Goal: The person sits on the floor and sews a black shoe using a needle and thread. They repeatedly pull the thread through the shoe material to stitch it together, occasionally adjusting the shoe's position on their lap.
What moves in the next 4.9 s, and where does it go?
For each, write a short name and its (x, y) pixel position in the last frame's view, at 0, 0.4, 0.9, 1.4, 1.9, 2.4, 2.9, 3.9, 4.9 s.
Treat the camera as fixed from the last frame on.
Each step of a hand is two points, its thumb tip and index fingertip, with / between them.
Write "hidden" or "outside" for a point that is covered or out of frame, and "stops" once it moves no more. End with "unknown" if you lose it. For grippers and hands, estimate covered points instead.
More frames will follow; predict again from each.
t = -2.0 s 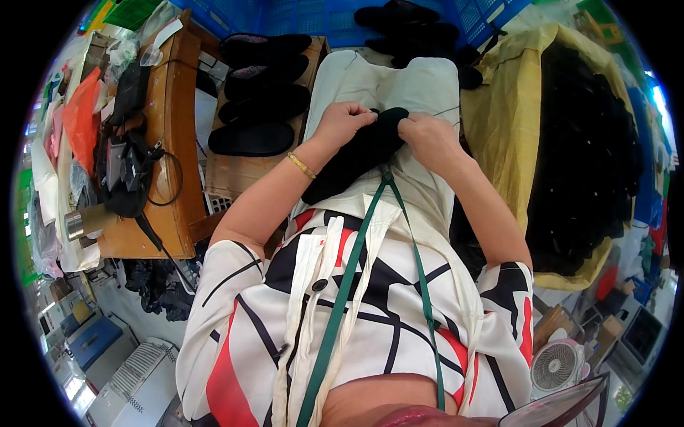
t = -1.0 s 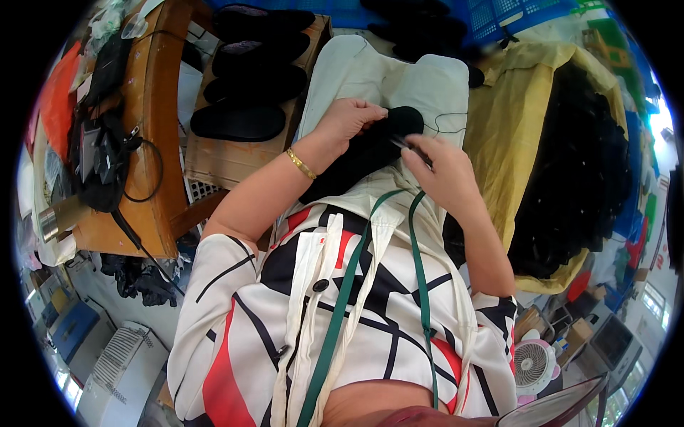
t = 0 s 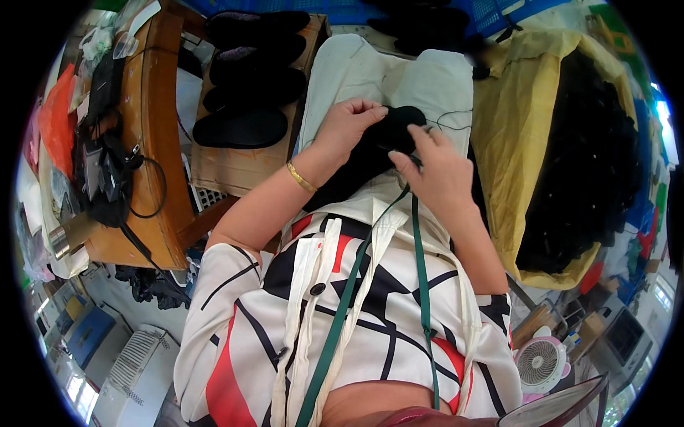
black cloth shoe: (369, 153) (380, 151) (379, 129) (376, 134) (393, 135) hidden hidden hidden hidden
small thread scissors: (394, 157) (391, 178) stops
sewing needle with black thread: (447, 123) (433, 152) (462, 137) (423, 131) (439, 161) (620, 134) (429, 140) (561, 227) (390, 140)
black bow with rhinestone: hidden hidden hidden hidden hidden hidden hidden (398, 126) (376, 147)
left hand: (387, 113)/(385, 115) (379, 154)/(372, 152) (380, 159)/(386, 151) (390, 176)/(377, 167) (400, 167)/(402, 154) (409, 152)/(418, 145) (418, 155)/(430, 113) (393, 124)/(391, 116) (380, 141)/(374, 149)
right hand: (401, 150)/(415, 136) (434, 159)/(437, 156) (466, 147)/(468, 137) (407, 149)/(419, 149) (421, 170)/(413, 173) (624, 136)/(615, 130) (435, 150)/(425, 152) (571, 232)/(571, 230) (392, 148)/(388, 147)

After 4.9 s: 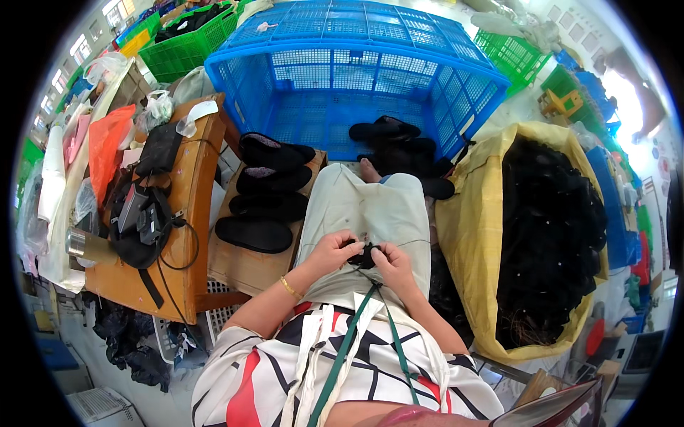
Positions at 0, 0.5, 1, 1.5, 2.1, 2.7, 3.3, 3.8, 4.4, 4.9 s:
sewing needle with black thread: (371, 247) (362, 245) (366, 253) (389, 241) (364, 248) (364, 255) (364, 262) (361, 252) (415, 263) (574, 303)
black bow with rhinestone: (360, 251) (356, 252) (361, 257) (345, 240) (354, 245) (359, 253) (356, 258) (355, 258) (366, 248) (352, 237)
left hand: (363, 245)/(358, 252) (354, 240)/(358, 245) (362, 257)/(366, 258) (353, 246)/(354, 240) (353, 253)/(357, 241) (355, 260)/(359, 248) (357, 267)/(357, 257) (361, 268)/(360, 259) (361, 255)/(364, 246) (344, 241)/(342, 235)
right hand: (372, 251)/(369, 251) (366, 247)/(360, 252) (367, 254)/(371, 255) (393, 238)/(390, 235) (378, 249)/(370, 246) (373, 258)/(368, 257) (368, 260)/(364, 251) (363, 260)/(363, 256) (420, 257)/(416, 260) (575, 308)/(574, 307)

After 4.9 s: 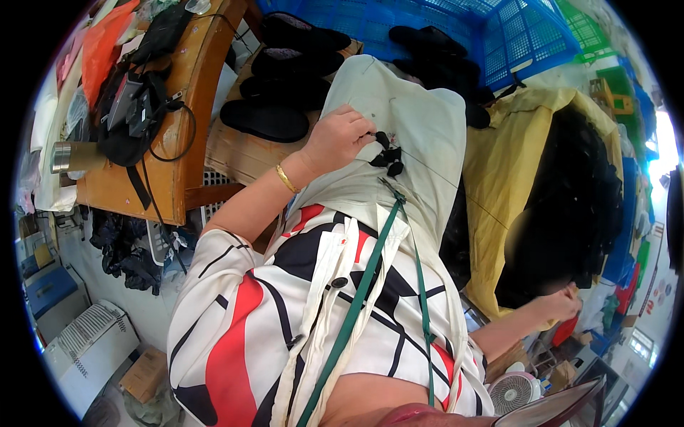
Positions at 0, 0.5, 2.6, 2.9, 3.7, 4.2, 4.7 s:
black cloth shoe: (302, 33) (302, 33) (361, 132) (361, 133) (366, 133) (362, 136) (358, 140)
sewing needle with black thread: (572, 288) (395, 155) (383, 139) (381, 140) (381, 146) (379, 147) (383, 137)
left hand: (370, 139)/(370, 133) (376, 157)/(379, 150) (374, 128)/(374, 130) (373, 133)/(372, 133) (379, 134)/(381, 134) (373, 135)/(373, 138) (383, 148)/(384, 152)
right hand: (572, 294)/(571, 292) (395, 160)/(391, 160) (388, 146)/(385, 148) (387, 148)/(383, 149) (384, 151)/(383, 152) (383, 154)/(383, 150) (393, 144)/(396, 143)

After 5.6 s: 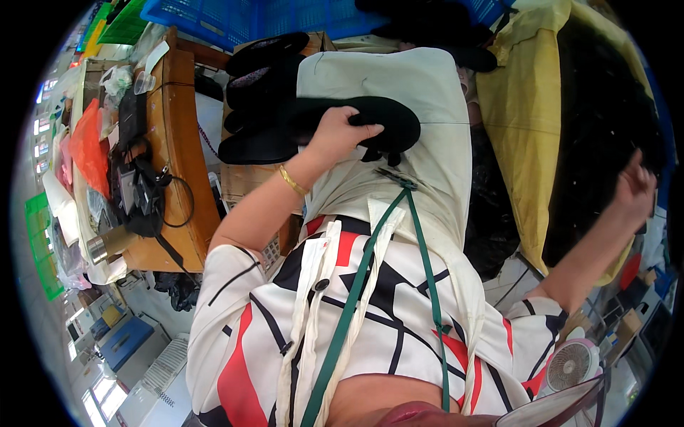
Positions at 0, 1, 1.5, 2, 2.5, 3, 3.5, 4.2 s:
black cloth shoe: (353, 122) (379, 125) stops
sewing needle with black thread: (639, 158) (621, 225) (563, 170) (391, 137) (383, 149) (389, 152) stops
black bow with rhinestone: hidden hidden (361, 144) (378, 150) (378, 151) (385, 152) (394, 152) (386, 159)
left hand: (378, 130)/(371, 128) (384, 153)/(381, 139) (376, 147)/(375, 145) (374, 143)/(379, 147) (373, 143)/(377, 146) (379, 148)/(381, 146) (385, 155)/(384, 152) (386, 152)/(384, 152)
right hand: (643, 166)/(642, 177) (628, 227)/(624, 223) (580, 171)/(579, 167) (397, 148)/(393, 141) (394, 161)/(389, 153) (395, 160)/(390, 160) stops

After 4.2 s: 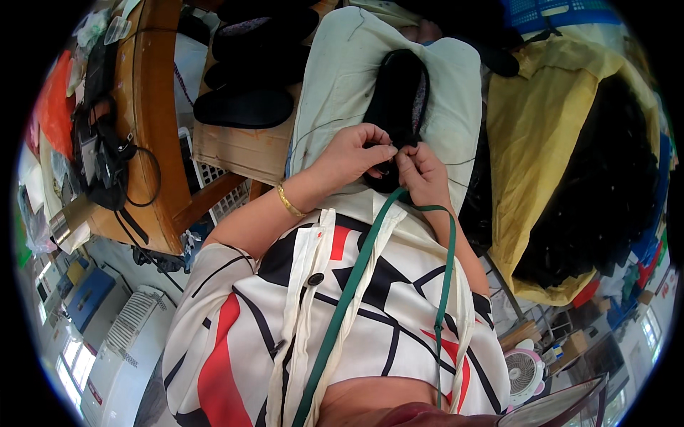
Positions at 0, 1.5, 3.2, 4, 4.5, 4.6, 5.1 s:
sewing needle with black thread: (397, 153) (395, 152) (650, 225) (393, 156) stops
left hand: (394, 150)/(391, 147) (392, 160)/(389, 153) (390, 166)/(393, 154) (380, 177)/(387, 166) stops
right hand: (399, 155)/(397, 159) (398, 156)/(402, 152) (657, 230)/(651, 214) (410, 164)/(404, 157) (409, 165)/(402, 155) (407, 165)/(402, 156) (402, 159)/(397, 153)

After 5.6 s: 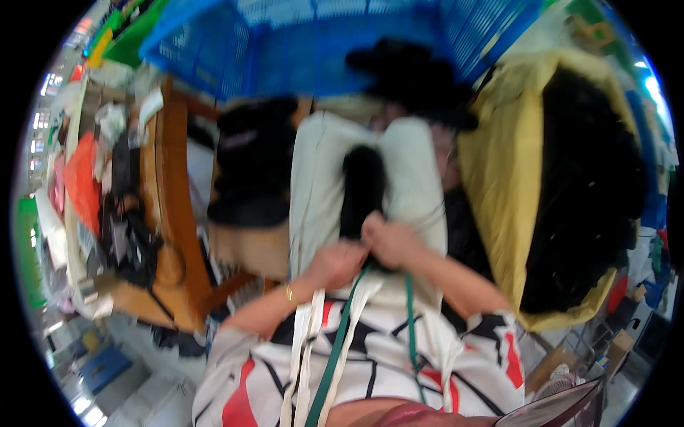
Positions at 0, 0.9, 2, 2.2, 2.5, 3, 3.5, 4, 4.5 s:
black cloth shoe: (363, 203) (360, 206) (363, 206) (356, 216) (358, 213) stops
sewing needle with black thread: (369, 222) (352, 224) (361, 214) (356, 176) (442, 150) (596, 155) (365, 242) stops
left hand: (364, 260)/(366, 253) (353, 254)/(357, 248) (355, 253)/(360, 247) (356, 250)/(357, 244) (356, 249)/(357, 242) (359, 249)/(359, 243) (353, 249)/(352, 245) stops
right hand: (365, 236)/(370, 229) (358, 238)/(356, 232) (362, 230)/(367, 225) (356, 186)/(359, 190) (453, 139)/(454, 153) (594, 126)/(596, 118) (375, 247)/(371, 242) (377, 252)/(372, 245) (369, 253)/(372, 249)

